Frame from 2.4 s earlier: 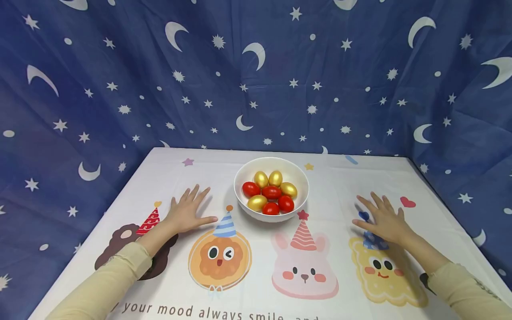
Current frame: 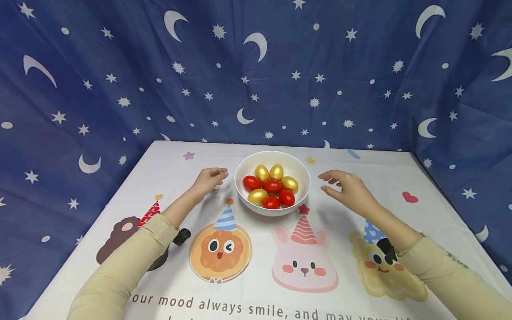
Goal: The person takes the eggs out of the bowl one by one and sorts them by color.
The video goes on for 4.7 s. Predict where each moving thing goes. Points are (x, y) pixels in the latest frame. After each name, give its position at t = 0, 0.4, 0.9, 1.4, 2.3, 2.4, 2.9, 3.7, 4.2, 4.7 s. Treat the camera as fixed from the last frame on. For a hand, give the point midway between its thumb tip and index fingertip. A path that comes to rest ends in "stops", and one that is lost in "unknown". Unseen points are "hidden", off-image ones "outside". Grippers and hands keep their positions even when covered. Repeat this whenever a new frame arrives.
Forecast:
red egg: (252, 183) (252, 183) (252, 183) (252, 183) (252, 183) (252, 183) (251, 184) (256, 179) (261, 177) (269, 177)
left hand: (227, 171) (231, 169) (237, 171) (237, 175) stops
right hand: (320, 184) (304, 179) (282, 178) (264, 175) (250, 179) (249, 180) (247, 182) (252, 177) (257, 176) (264, 174)

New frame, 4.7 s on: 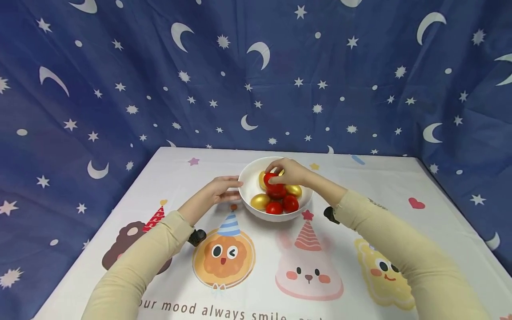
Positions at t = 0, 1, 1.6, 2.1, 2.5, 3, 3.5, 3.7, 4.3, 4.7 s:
red egg: (272, 181) (318, 180) (330, 177) (325, 184) (323, 189) stops
right hand: (267, 178) (312, 173) (324, 172) (320, 178) (318, 183) (316, 181) (318, 179) (318, 181) (320, 175) (315, 169)

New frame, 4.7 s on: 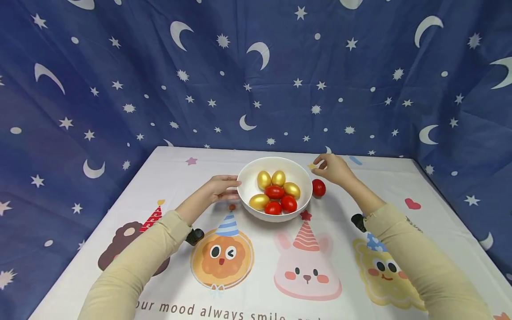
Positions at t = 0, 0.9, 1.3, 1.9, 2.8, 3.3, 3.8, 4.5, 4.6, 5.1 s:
right hand: (314, 170) (281, 185) (276, 186) (271, 192) (267, 193) (268, 192) (271, 188) (272, 187) (273, 186) (277, 186)

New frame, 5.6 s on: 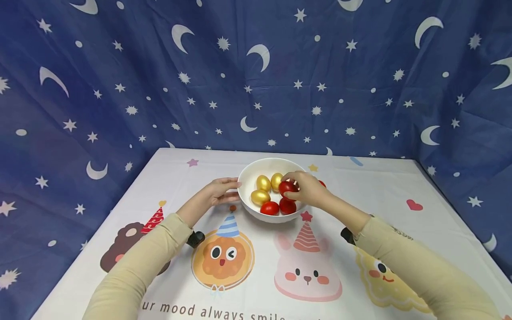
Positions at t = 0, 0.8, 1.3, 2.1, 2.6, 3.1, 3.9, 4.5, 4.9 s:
red egg: (288, 188) (305, 186) (325, 188) (342, 187) (339, 185) (336, 188) stops
right hand: (283, 189) (303, 184) (321, 185) (340, 184) (337, 181) stops

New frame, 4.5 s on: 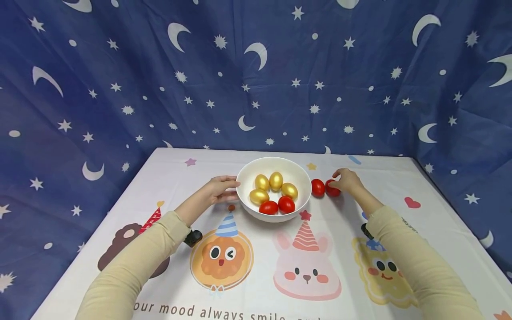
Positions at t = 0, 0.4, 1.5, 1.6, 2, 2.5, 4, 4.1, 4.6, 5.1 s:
right hand: (331, 181) (332, 181) (322, 176) (320, 176) (310, 178) (291, 183) (263, 209) stops

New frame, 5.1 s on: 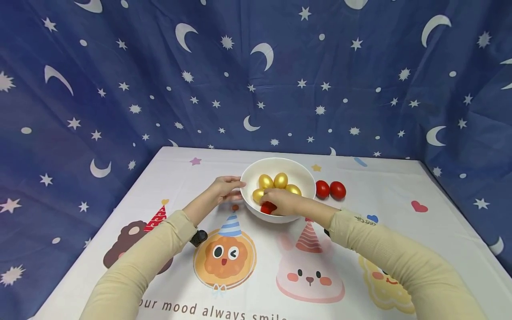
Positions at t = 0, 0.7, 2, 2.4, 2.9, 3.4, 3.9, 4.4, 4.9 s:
red egg: (269, 207) (266, 204) (271, 191) (279, 190) (291, 188) (300, 192) (319, 194) (342, 195) (360, 196)
right hand: (265, 210) (262, 201) (268, 190) (275, 188) (287, 186) (297, 189) (317, 191) (339, 190) (357, 192)

